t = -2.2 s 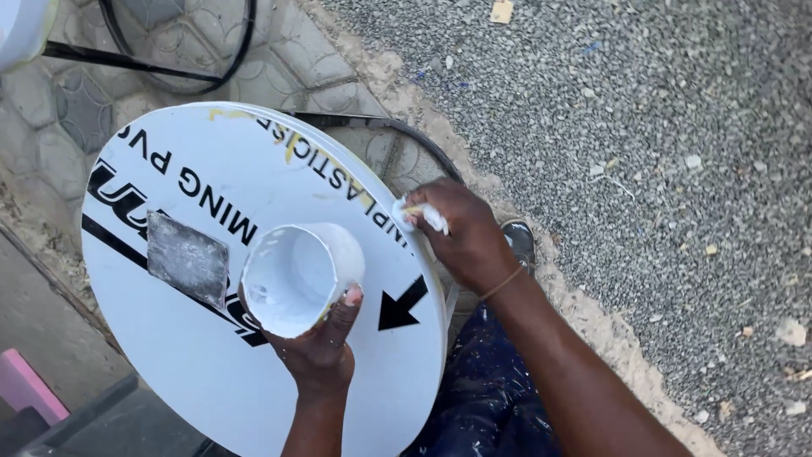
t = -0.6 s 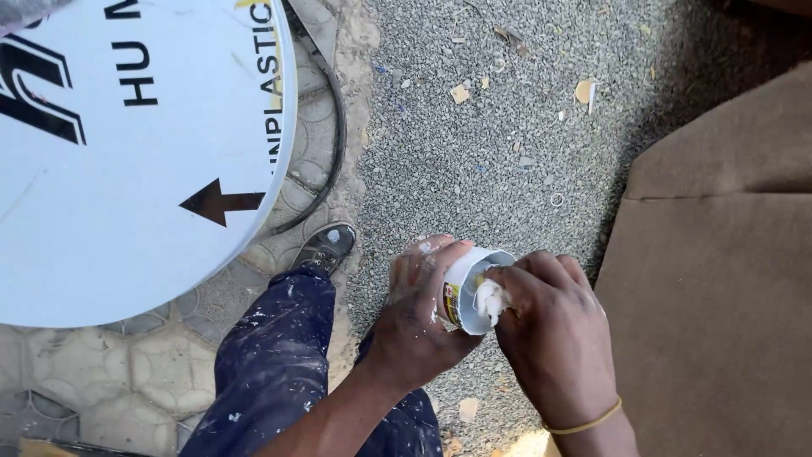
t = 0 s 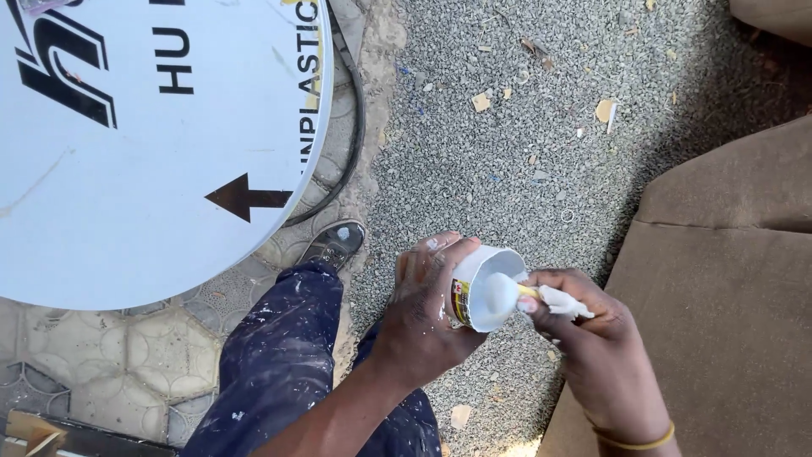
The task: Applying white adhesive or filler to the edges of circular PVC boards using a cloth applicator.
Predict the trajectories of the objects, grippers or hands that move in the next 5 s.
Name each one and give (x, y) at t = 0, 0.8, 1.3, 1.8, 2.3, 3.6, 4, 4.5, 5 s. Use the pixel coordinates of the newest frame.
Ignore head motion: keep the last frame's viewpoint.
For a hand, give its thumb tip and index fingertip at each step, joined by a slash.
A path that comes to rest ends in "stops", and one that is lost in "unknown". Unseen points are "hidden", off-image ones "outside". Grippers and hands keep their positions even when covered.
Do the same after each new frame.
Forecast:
white plastic cup with yellow label: (485, 288) (474, 286) (464, 292) (428, 288) (199, 113) (192, 81) (195, 89) (154, 17) (177, 13)
yellow-handled cloth applicator: (533, 296) (510, 325) (513, 331) (530, 321) (366, 193) (268, 275) (282, 237) (347, 56) (348, 89)
left hand: (502, 319)/(474, 245) (495, 325)/(464, 247) (477, 325)/(457, 250) (443, 322)/(411, 246) (265, 162)/(158, 67) (263, 143)/(147, 28) (263, 148)/(157, 40) (232, 87)/outside (249, 98)/(257, 77)
right hand: (525, 306)/(519, 290) (513, 329)/(497, 310) (520, 333)/(502, 315) (546, 325)/(518, 306) (355, 197)/(363, 182) (254, 276)/(261, 271) (269, 233)/(276, 241) (336, 59)/(336, 67) (340, 90)/(341, 94)

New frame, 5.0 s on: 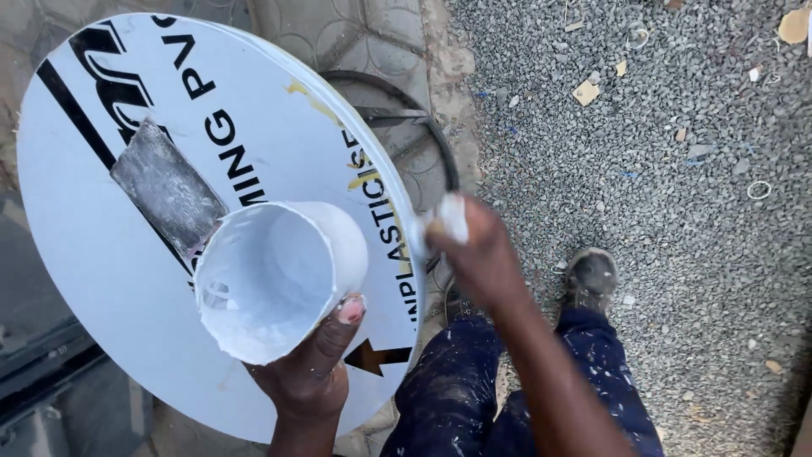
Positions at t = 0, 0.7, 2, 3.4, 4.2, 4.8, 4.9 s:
white plastic cup with yellow label: (279, 279) (259, 305) (439, 97) outside (678, 17) (668, 33) (667, 35)
yellow-handled cloth applicator: (438, 225) (433, 271) (634, 118) outside outside (796, 35) (802, 19)
left hand: (354, 310)/(356, 308) (336, 309)/(224, 299) (497, 112)/(389, 78) (807, 10)/outside (737, 63)/outside (727, 69)/(615, 1) (721, 72)/(615, 1)
right hand: (431, 232)/(432, 231) (423, 273)/(425, 273) (630, 141)/(617, 130) outside outside (788, 13)/(757, 55) outside/(765, 34)

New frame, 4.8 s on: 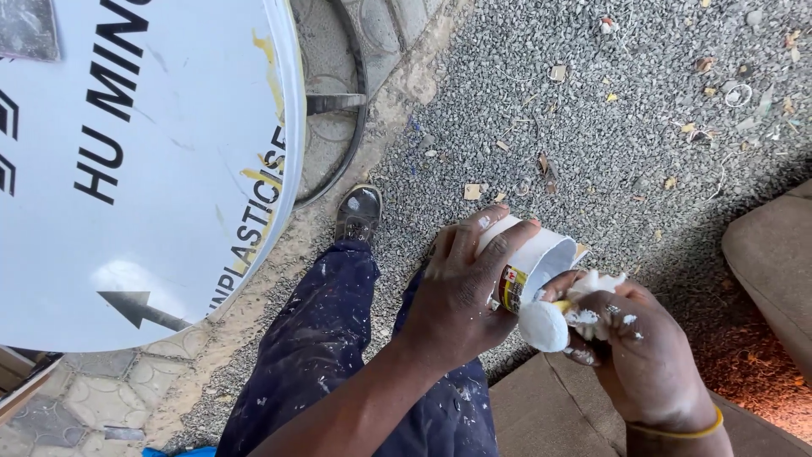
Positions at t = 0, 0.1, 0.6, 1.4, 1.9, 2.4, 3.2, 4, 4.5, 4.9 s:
white plastic cup with yellow label: (530, 264) (529, 265) (519, 259) (496, 251) (498, 257) (474, 252) (70, 48) (87, 1) outside outside
yellow-handled cloth applicator: (566, 315) (574, 309) (573, 297) (534, 306) (558, 304) (565, 313) (350, 189) (319, 198) outside (274, 284)
left hand: (533, 305)/(527, 224) (530, 303)/(528, 224) (508, 296)/(516, 214) (495, 286)/(493, 210) (501, 295)/(485, 221) (489, 286)/(445, 208) (195, 111)/outside (205, 78)/outside (174, 20)/outside (199, 41)/outside
right hand: (573, 301)/(548, 306) (587, 296)/(559, 300) (591, 286)/(565, 280) (540, 308)/(525, 290) (576, 290)/(561, 294) (591, 312)/(574, 291) (334, 201)/(346, 173) (301, 195)/(307, 193) outside (260, 281)/(270, 288)

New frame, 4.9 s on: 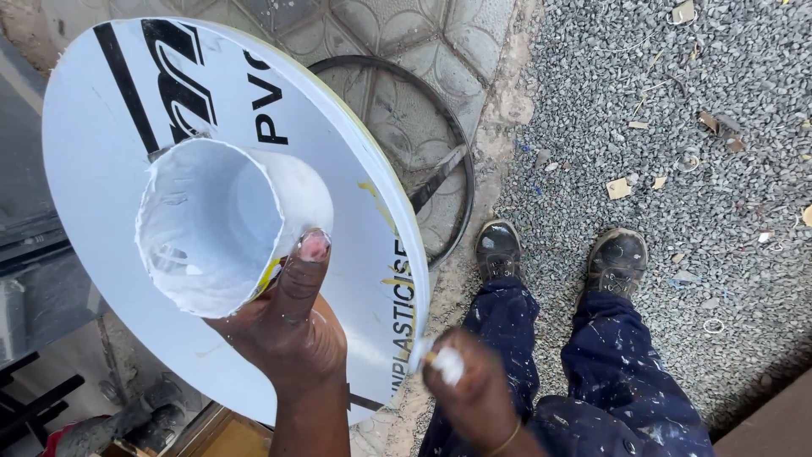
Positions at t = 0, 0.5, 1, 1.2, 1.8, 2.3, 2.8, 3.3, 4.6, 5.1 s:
white plastic cup with yellow label: (231, 226) (231, 292) (223, 297) (204, 247) (169, 149) (146, 114) (91, 144) (104, 133) hidden hidden
yellow-handled cloth applicator: (435, 361) (496, 360) (459, 231) (431, 171) (422, 187) (379, 117) outside (448, 182) outside hidden
left hand: (320, 238)/(166, 194) (343, 304)/(165, 269) (315, 297)/(185, 277) (287, 246)/(165, 241) (245, 151)/(161, 137) (226, 116)/(140, 101) (165, 138)/(75, 138) (163, 119)/(88, 123) unknown
right hand: (423, 360)/(433, 365) (492, 366)/(486, 363) (451, 236)/(439, 229) (427, 175)/(419, 167) (408, 188)/(429, 216) (367, 124)/(382, 134) outside (435, 191)/(443, 205) outside unknown

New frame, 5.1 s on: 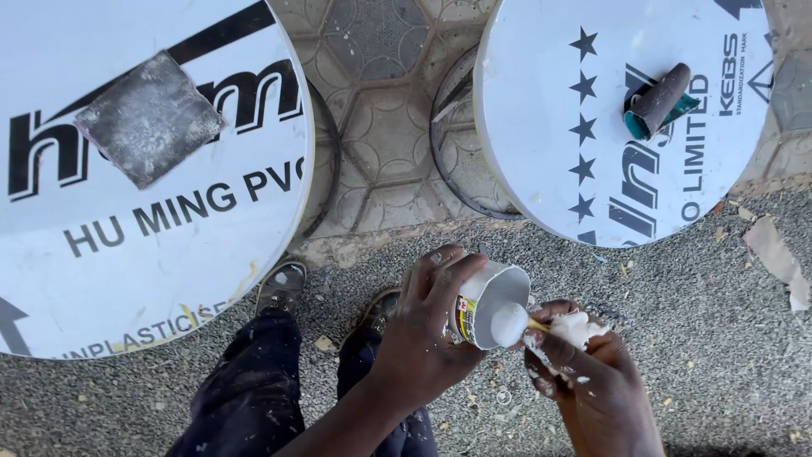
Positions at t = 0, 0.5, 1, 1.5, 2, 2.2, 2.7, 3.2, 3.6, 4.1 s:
white plastic cup with yellow label: (486, 303) (514, 297) (515, 291) (501, 276) (503, 280) (508, 286) (505, 274) (495, 262) (481, 236) (482, 193)
yellow-handled cloth applicator: (539, 326) (553, 340) (546, 340) (562, 336) (576, 315) (582, 308) (582, 325) (543, 310) (530, 294) (528, 262)
left hand: (494, 342)/(481, 259) (519, 335)/(505, 252) (498, 342)/(515, 259) (497, 321)/(498, 248) (506, 309)/(507, 266) (505, 304)/(509, 269) (506, 317)/(502, 244) (498, 301)/(490, 229) (481, 281)/(482, 201) (462, 237)/(486, 159)
right hand: (539, 335)/(526, 330) (533, 347)/(559, 342) (548, 346)/(536, 330) (586, 318)/(568, 316) (596, 300)/(580, 316) (602, 294)/(586, 295) (594, 336)/(600, 313) (513, 311)/(542, 312) (542, 303)/(534, 283) (539, 253)/(534, 256)

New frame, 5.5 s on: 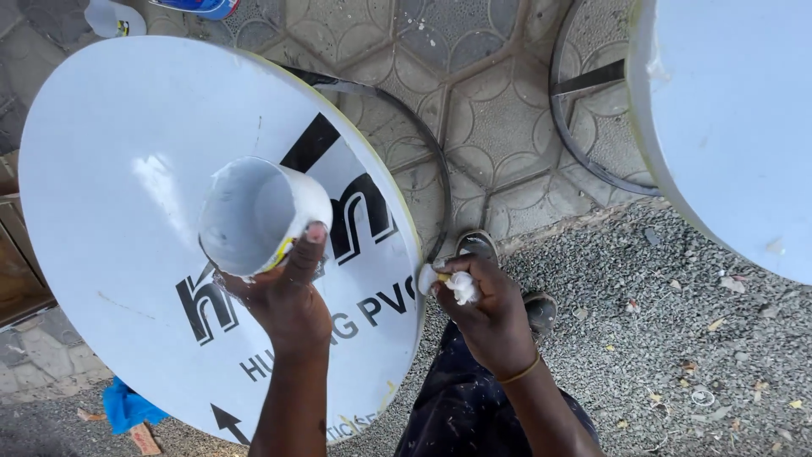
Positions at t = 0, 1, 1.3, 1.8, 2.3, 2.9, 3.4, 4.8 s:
white plastic cup with yellow label: (263, 217) (286, 313) (278, 296) (207, 196) (192, 198) (248, 248) (232, 247) (623, 231)
yellow-handled cloth applicator: (447, 282) (423, 372) (436, 322) (398, 152) (384, 110) (424, 210) (292, 44) (780, 243)
left hand: (329, 236)/(241, 207) (351, 332)/(223, 288) (340, 310)/(237, 283) (272, 208)/(179, 175) (258, 209)/(163, 190) (316, 249)/(223, 235) (294, 250)/(188, 236) (674, 256)/(569, 193)
right hand: (441, 281)/(440, 267) (415, 375)/(419, 370) (428, 322)/(430, 320) (385, 160)/(393, 164) (369, 123)/(377, 127) (413, 209)/(415, 213) (292, 57)/(312, 52) (771, 272)/(779, 225)

